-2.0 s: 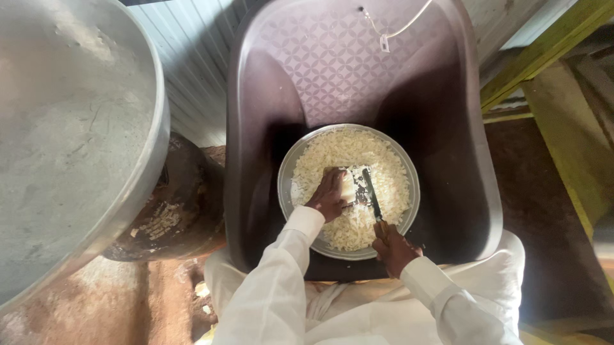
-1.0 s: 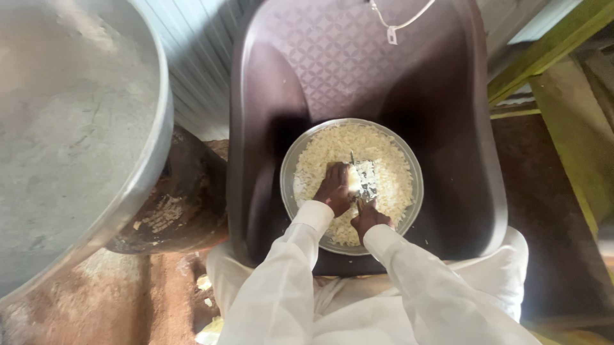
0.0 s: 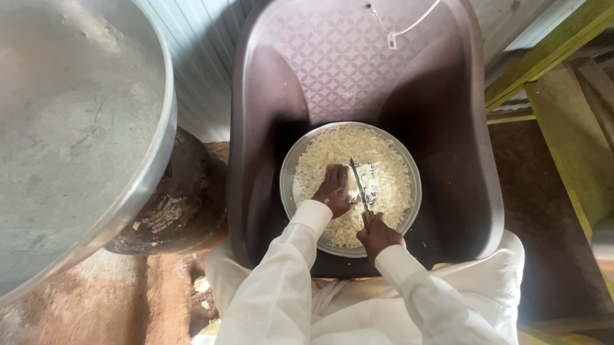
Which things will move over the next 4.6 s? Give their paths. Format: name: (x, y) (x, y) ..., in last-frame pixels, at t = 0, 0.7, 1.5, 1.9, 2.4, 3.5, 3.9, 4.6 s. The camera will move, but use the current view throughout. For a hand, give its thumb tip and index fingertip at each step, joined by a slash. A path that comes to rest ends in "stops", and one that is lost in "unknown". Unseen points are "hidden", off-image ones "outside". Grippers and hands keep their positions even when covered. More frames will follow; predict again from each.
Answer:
kitchen knife with dark blade: (363, 196) (356, 194) (357, 193) (351, 183) (364, 204) (348, 184) (349, 186) (366, 206)
right hand: (361, 232)/(377, 224) (356, 226)/(376, 202) (355, 226)/(371, 217) (349, 218)/(373, 200) (365, 237)/(380, 224) (345, 218)/(370, 198) (351, 220)/(371, 202) (367, 241)/(381, 231)

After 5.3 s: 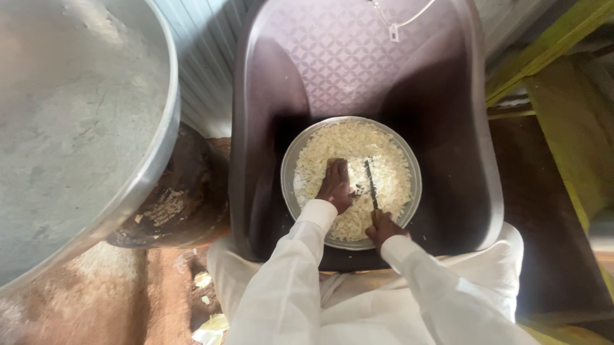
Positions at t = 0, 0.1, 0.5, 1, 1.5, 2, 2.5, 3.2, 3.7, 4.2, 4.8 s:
kitchen knife with dark blade: (373, 196) (375, 197) (369, 199) (367, 195) (372, 192) (367, 193) (368, 201) (380, 193) (366, 192) (360, 193) (361, 199)
right hand: (369, 227)/(387, 215) (370, 230)/(375, 219) (365, 230)/(384, 218) (363, 227)/(380, 211) (370, 221)/(385, 210) (363, 225)/(376, 219) (368, 231)/(381, 219) (379, 226)/(386, 221) (363, 224)/(374, 221) (357, 222)/(371, 215) (363, 212)/(370, 216)

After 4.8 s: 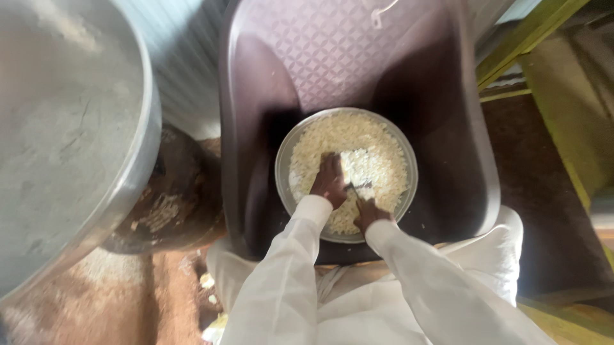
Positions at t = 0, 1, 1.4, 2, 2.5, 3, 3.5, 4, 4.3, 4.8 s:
kitchen knife with dark blade: (356, 193) (359, 190) (355, 188) (350, 182) (345, 175) (349, 188) (364, 186) (353, 182) (351, 188) (364, 199)
right hand: (359, 206)/(366, 209) (358, 225)/(367, 211) (353, 220)/(363, 207) (346, 213)/(362, 204) (341, 206)/(359, 189) (352, 215)/(363, 193) (361, 214)/(371, 209) (350, 210)/(362, 204) (348, 217)/(365, 196) (363, 229)/(374, 221)

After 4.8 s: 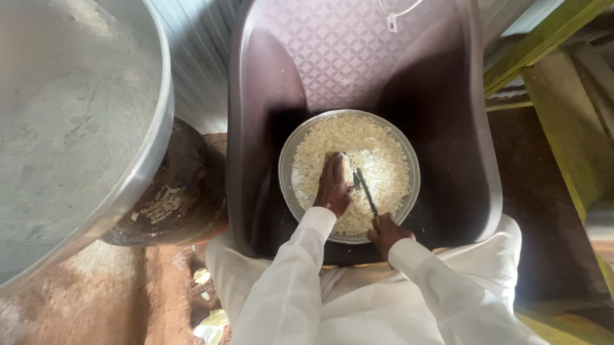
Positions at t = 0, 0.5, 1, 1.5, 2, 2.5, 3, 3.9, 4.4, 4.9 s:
kitchen knife with dark blade: (370, 200) (357, 187) (352, 180) (360, 188) (356, 190) (354, 186) (350, 176) (355, 188) (346, 182) (363, 195)
left hand: (344, 184)/(342, 157) (340, 186)/(338, 155) (346, 184)/(338, 155) (341, 185)/(338, 156) (338, 189)/(337, 156) (340, 186)/(338, 157) (336, 187)/(337, 159) stops
right hand: (368, 231)/(378, 223) (353, 220)/(365, 211) (349, 211)/(366, 195) (359, 218)/(373, 207) (354, 221)/(367, 211) (354, 215)/(369, 205) (348, 209)/(369, 187) (353, 219)/(366, 211) (345, 212)/(362, 196) (368, 214)/(368, 224)

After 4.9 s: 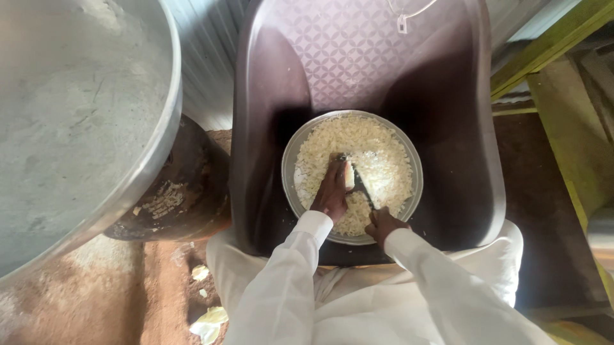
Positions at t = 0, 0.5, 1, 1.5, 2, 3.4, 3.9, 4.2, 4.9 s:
kitchen knife with dark blade: (367, 196) (360, 190) (354, 184) (364, 190) (360, 189) (350, 184) (363, 193) (355, 191) (354, 191)
right hand: (372, 214)/(371, 224) (357, 220)/(369, 213) (353, 215)/(367, 204) (363, 220)/(376, 215) (355, 221)/(370, 213) (349, 212)/(367, 199) (359, 225)/(370, 217) (354, 223)/(370, 216) (350, 221)/(368, 212)

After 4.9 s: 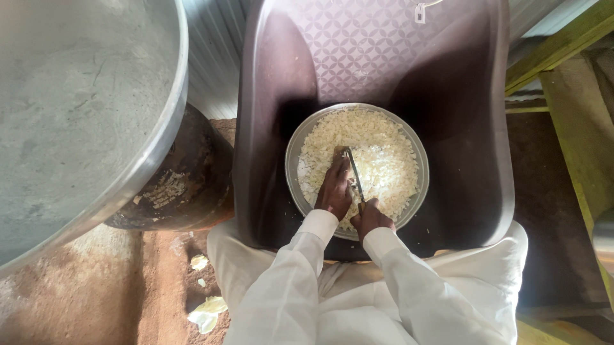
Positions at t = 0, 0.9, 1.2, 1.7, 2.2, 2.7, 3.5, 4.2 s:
kitchen knife with dark blade: (359, 186) (360, 187) (367, 185) (365, 186) (372, 185) (362, 192) (363, 188) (372, 180)
right hand: (354, 217)/(372, 209) (357, 217)/(372, 208) (363, 217)/(376, 210) (363, 220)/(376, 212) (368, 218)/(382, 209) (359, 224)/(375, 214) (361, 220)/(377, 207) (371, 214)/(382, 209)

